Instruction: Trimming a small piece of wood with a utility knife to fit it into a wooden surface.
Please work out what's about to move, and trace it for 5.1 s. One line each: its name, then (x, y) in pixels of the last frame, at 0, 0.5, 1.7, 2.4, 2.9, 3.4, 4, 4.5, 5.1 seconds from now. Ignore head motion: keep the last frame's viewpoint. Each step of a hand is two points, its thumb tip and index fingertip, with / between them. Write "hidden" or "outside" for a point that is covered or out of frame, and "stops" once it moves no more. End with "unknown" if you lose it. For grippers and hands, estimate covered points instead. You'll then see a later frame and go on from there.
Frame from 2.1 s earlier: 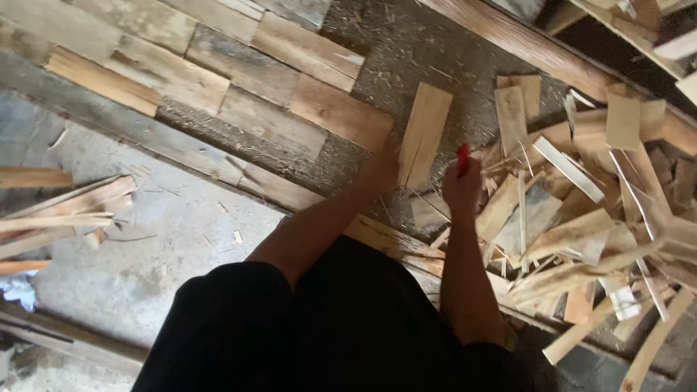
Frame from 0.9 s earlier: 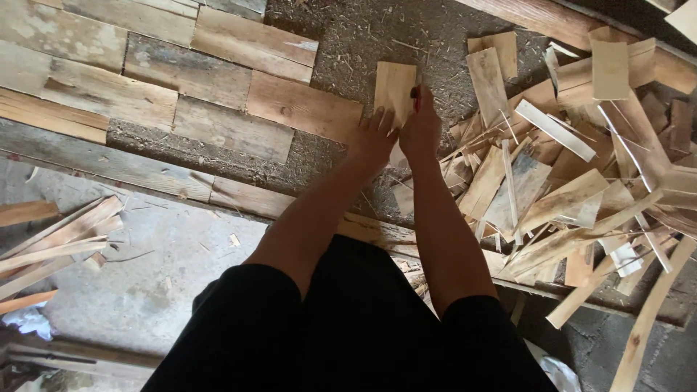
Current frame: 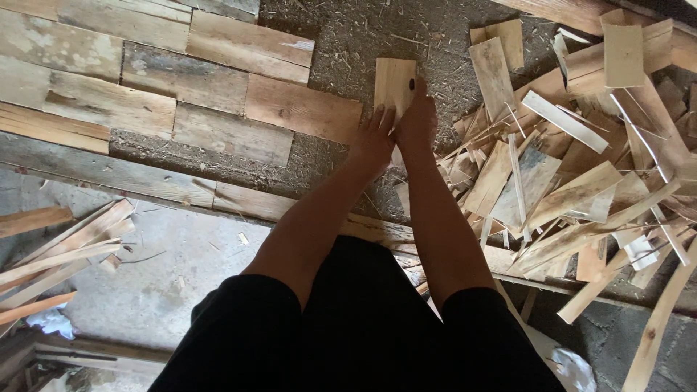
red utility knife: (414, 86) (415, 87) (413, 89) (413, 101) (414, 109) (412, 121) (410, 128) (410, 141) (410, 155)
left hand: (390, 142)/(394, 125) (388, 145)/(396, 126) (390, 162)/(401, 123) (390, 158)/(401, 123) stops
right hand: (406, 106)/(421, 76) (410, 106)/(423, 76) (409, 108)/(416, 78) (414, 118)/(417, 90) (415, 127)/(419, 98) (413, 139)/(417, 111) (413, 146)/(414, 121) (411, 163)/(412, 135) (413, 176)/(416, 148)

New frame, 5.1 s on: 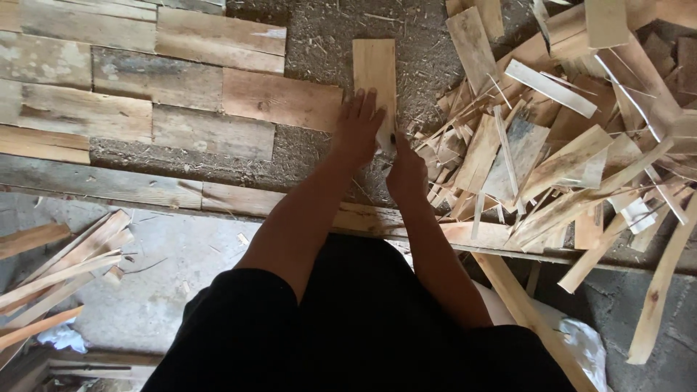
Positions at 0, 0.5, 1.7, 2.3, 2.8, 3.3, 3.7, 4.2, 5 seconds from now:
red utility knife: (393, 139) (393, 157) (396, 64) (393, 61) (392, 67) (394, 127) (394, 169) (397, 101) (394, 66)
right hand: (398, 161)/(398, 133) (400, 179)/(398, 152) (398, 81)/(401, 49) (395, 79)/(399, 46) (395, 90)/(397, 53) (393, 150)/(396, 118) (402, 193)/(400, 158) (398, 112)/(402, 85) (397, 86)/(399, 53)

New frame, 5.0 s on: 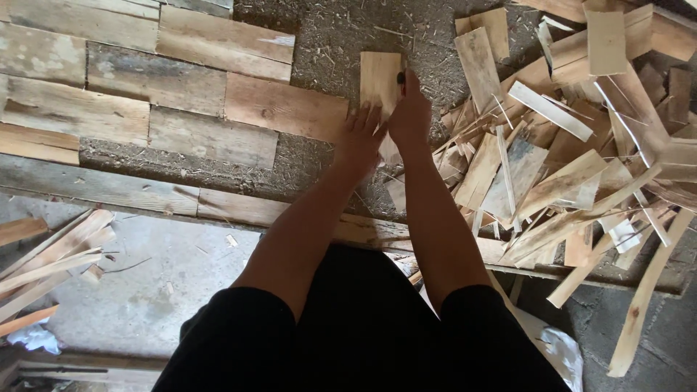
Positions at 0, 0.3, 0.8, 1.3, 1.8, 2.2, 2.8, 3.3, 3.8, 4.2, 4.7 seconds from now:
red utility knife: (402, 79) (402, 76) (401, 110) (404, 112) (405, 102) (402, 100) (403, 123) (438, 157) (427, 155) stops
thin wood sliver: hidden hidden hidden hidden hidden hidden (403, 88) (442, 96) (457, 63) stops
left hand: (381, 157)/(386, 119) (381, 160)/(387, 119) (381, 159)/(388, 118) (382, 158)/(389, 117) (381, 157)/(389, 117) (383, 159)/(389, 118) (382, 160)/(389, 118) (381, 156)/(389, 117) (378, 143)/(384, 114) (354, 155)/(357, 150) (362, 149)/(359, 141)
right hand: (404, 99)/(408, 67) (405, 94)/(406, 64) (406, 121)/(401, 104) (411, 130)/(407, 102) (408, 113)/(411, 87) (406, 116)/(408, 88) (408, 145)/(405, 115) (433, 178)/(441, 144) (428, 177)/(441, 147) (393, 152)/(406, 136) (413, 147)/(415, 147)

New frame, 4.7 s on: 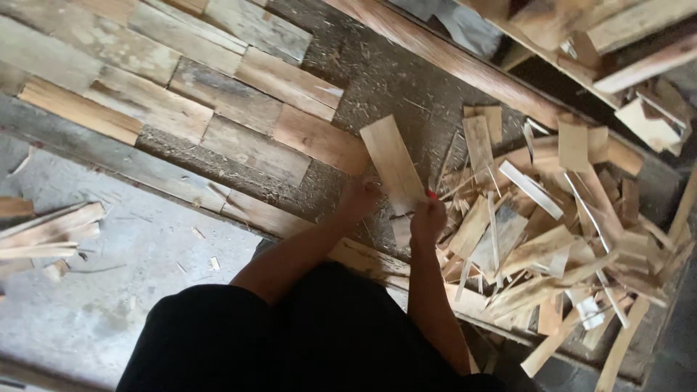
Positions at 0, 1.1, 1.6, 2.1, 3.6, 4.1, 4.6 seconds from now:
pale rectangular wood piece with a split end: (393, 164) (351, 30) (320, 9) (318, 10) (317, 13) (314, 12) (324, 9)
left hand: (379, 191)/(377, 184) (296, 38)/(299, 37) (256, 16)/outside (259, 12)/outside (261, 10)/outside (259, 8)/outside (257, 7)/outside
right hand: (421, 198)/(421, 199) (388, 46)/(386, 53) (359, 17)/(358, 26) (355, 18)/(353, 26) (357, 21)/(361, 20) (358, 22)/(362, 20) (368, 38)/(377, 30)

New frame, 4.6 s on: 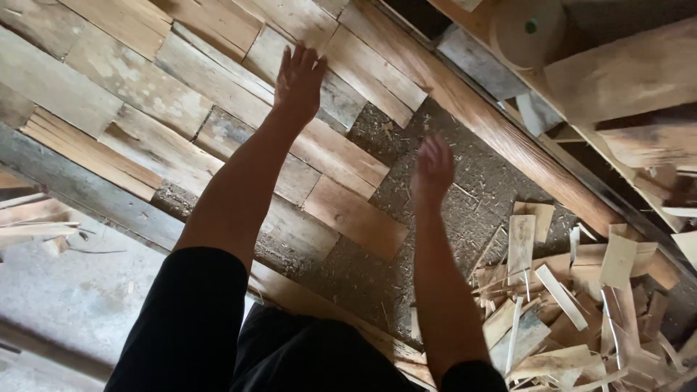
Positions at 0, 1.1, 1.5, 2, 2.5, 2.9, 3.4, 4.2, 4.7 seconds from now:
wide olive-stained wood piece: (550, 362) (550, 362) (550, 362) (550, 362) (550, 362) (550, 362) (550, 362) outside outside
left hand: (311, 79)/(322, 53) (358, 320)/(367, 308) (358, 317)/(370, 293) (349, 315)/(362, 299) (347, 320)/(363, 302) (342, 330)/(358, 309) (345, 322)/(358, 299) (347, 320)/(363, 298) (349, 320)/(365, 296)
right hand: (422, 146)/(434, 136) (414, 352)/(431, 338) (410, 357)/(430, 346) (385, 389)/(398, 381) outside outside outside outside outside

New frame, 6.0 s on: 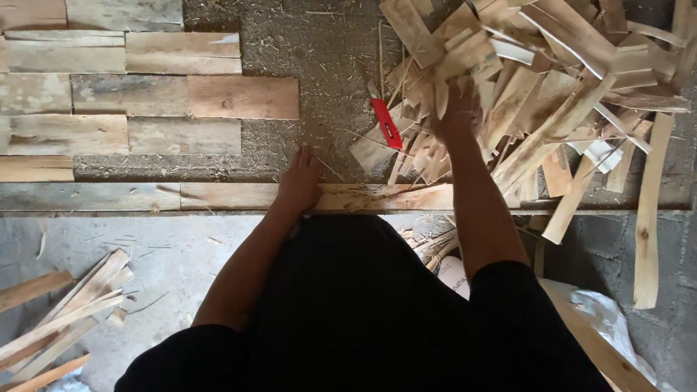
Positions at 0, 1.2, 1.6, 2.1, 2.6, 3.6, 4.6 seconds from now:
red utility knife: (386, 122) (386, 122) (386, 122) (386, 122) (386, 122) hidden (390, 102)
wide reddish-brown wood piece: hidden (535, 85) (524, 97) (528, 98) (530, 88) (524, 59) (524, 59)
long tan wood strip: hidden (458, 80) (448, 87) (453, 80) (451, 76) (372, 62) (280, 138)
left hand: (320, 190)/(315, 157) (361, 150)/(356, 140) (395, 139)/(392, 123) (398, 121)/(407, 109) (395, 130)/(395, 127) (360, 151)/(360, 150) (295, 158)/(295, 156)
right hand: (434, 107)/(459, 76) (514, 113)/(554, 105) (501, 127)/(534, 122) (511, 129)/(544, 131) (525, 128)/(552, 118) (384, 134)/(380, 127) (389, 106)/(398, 89)

